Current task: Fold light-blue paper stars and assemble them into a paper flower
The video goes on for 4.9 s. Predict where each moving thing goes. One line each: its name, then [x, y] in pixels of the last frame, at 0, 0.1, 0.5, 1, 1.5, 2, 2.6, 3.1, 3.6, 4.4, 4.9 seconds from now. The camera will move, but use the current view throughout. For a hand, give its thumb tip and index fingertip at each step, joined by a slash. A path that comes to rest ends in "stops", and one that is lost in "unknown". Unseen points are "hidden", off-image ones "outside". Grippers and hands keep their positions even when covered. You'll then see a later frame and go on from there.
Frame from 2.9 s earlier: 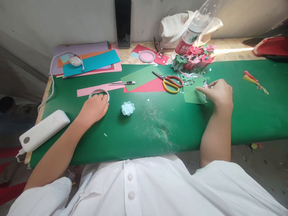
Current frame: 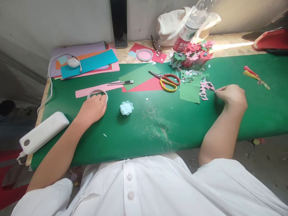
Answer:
thin pink paper strip: [213, 89] [214, 89] [220, 82] [229, 73] [241, 38] [222, 57] [126, 105] [110, 82] [109, 87] [147, 98] [140, 120]
pink paper scrap with cut-out holes: [205, 91] [205, 91] [205, 91] [213, 87] [187, 103] [187, 103] [187, 103] [190, 91] [193, 93] stops
small green paper sheet: [190, 92] [190, 92] [190, 92] [192, 91] hidden hidden hidden [209, 153] [209, 153] hidden hidden
pile of light-blue paper clippings: [190, 76] [190, 76] [190, 76] [190, 76] [190, 76] [190, 76] [190, 76] [205, 77] [202, 78] [196, 82] [196, 82]
left hand: [105, 103]/[104, 102] [105, 103]/[104, 102] [105, 103]/[104, 102] [105, 103]/[104, 102] [105, 103]/[105, 102] [110, 100]/[111, 95] [127, 124]/[132, 125] [113, 108]/[116, 110] [113, 107]/[116, 110] [122, 125]/[127, 128] [126, 124]/[130, 127]

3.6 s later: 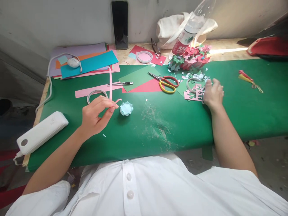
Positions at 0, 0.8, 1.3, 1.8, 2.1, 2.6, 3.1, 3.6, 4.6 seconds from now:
thin pink paper strip: [111, 87] [148, 99] [140, 120] [153, 111] [151, 111] [148, 108] [147, 108] [148, 108] [153, 100]
left hand: [114, 107]/[116, 110] [122, 125]/[127, 128] [126, 124]/[130, 127] [126, 116]/[125, 116] [128, 119]/[125, 120] [129, 119]/[128, 122] [128, 119]/[127, 120] [127, 118]/[129, 120] [119, 107]/[119, 109]

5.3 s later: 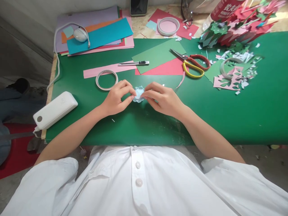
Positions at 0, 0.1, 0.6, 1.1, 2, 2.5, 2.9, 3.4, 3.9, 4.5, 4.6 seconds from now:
thin pink paper strip: [178, 86] [178, 86] [178, 92] [182, 101] [155, 102] [143, 103] [180, 86] [184, 99] [181, 105] [185, 107] [184, 108]
left hand: [133, 96]/[135, 96] [134, 98]/[135, 97] [135, 101]/[135, 99] [136, 102]/[134, 102] [136, 106]/[133, 106] [136, 107]/[132, 107] [137, 107]/[133, 106] [136, 102]/[135, 100] [136, 102]/[138, 103] [135, 99]/[136, 100] [135, 100]/[136, 101]
right hand: [147, 95]/[142, 97] [147, 96]/[142, 98] [146, 101]/[141, 101] [144, 101]/[141, 101] [140, 107]/[138, 104] [147, 104]/[141, 103] [147, 103]/[143, 104] [151, 98]/[146, 100] [143, 107]/[143, 105] [149, 98]/[149, 100] [147, 99]/[147, 100]

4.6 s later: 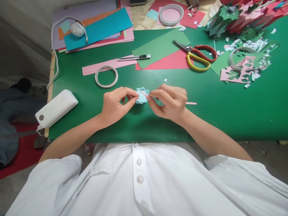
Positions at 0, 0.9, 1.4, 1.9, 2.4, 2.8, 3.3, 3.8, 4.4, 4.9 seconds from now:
thin pink paper strip: [188, 103] [183, 97] [180, 96] [179, 94] [161, 93] [169, 83] [182, 94] [173, 81] [168, 83] [167, 84]
left hand: [136, 96]/[137, 98] [140, 98]/[140, 99] [142, 99]/[138, 94] [143, 97]/[135, 99] [133, 90]/[127, 93] [136, 92]/[128, 92] [135, 93]/[128, 92] [136, 93]/[125, 93] [136, 95]/[136, 84] [140, 98]/[139, 91]
right hand: [148, 95]/[149, 96] [145, 97]/[144, 98] [144, 100]/[143, 102] [145, 102]/[143, 101] [134, 113]/[130, 111] [141, 104]/[138, 97] [145, 94]/[142, 97] [147, 92]/[148, 95] [157, 84]/[154, 89] [154, 86]/[152, 91]

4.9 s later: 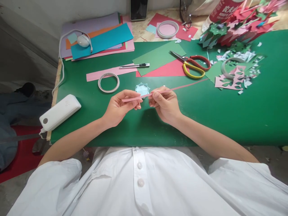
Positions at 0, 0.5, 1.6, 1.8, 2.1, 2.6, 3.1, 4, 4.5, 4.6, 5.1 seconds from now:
thin pink paper strip: [165, 91] [167, 91] [148, 85] [131, 83] [132, 82] [133, 82] [137, 108] [137, 106] [139, 108] [139, 108] [140, 101]
left hand: [141, 103]/[139, 97] [135, 97]/[137, 97] [143, 101]/[137, 104] [143, 103]/[139, 105] [142, 103]/[140, 106] [133, 102]/[140, 101] [131, 99]/[136, 99] [135, 96]/[130, 102] [142, 107]/[139, 111] [144, 107]/[141, 111] [143, 108]/[141, 105]
right hand: [153, 92]/[152, 96] [148, 96]/[149, 100] [143, 108]/[146, 106] [141, 109]/[146, 106] [139, 107]/[145, 103] [140, 104]/[146, 104] [139, 119]/[142, 116] [142, 115]/[145, 114] [142, 113]/[145, 112] [142, 111]/[145, 110] [144, 103]/[148, 102]

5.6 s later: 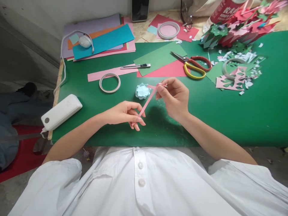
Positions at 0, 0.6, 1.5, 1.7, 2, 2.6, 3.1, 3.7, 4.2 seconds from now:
thin pink paper strip: [150, 98] [146, 109] [136, 111] [135, 110] [136, 110] [139, 105] [134, 104] [136, 107] [137, 109]
left hand: [145, 120]/[142, 117] [147, 116]/[147, 111] [148, 106]/[141, 111] [149, 106]/[140, 111] [146, 106]/[142, 109] [145, 106]/[140, 111] [140, 94]/[140, 102] [137, 97]/[131, 110] [142, 105]/[136, 116]
right hand: [156, 85]/[161, 89] [152, 94]/[157, 97] [140, 109]/[140, 105] [141, 109]/[140, 104] [141, 107]/[142, 106] [143, 106]/[141, 108] [142, 108]/[141, 111] [140, 103]/[142, 104] [144, 103]/[144, 106]

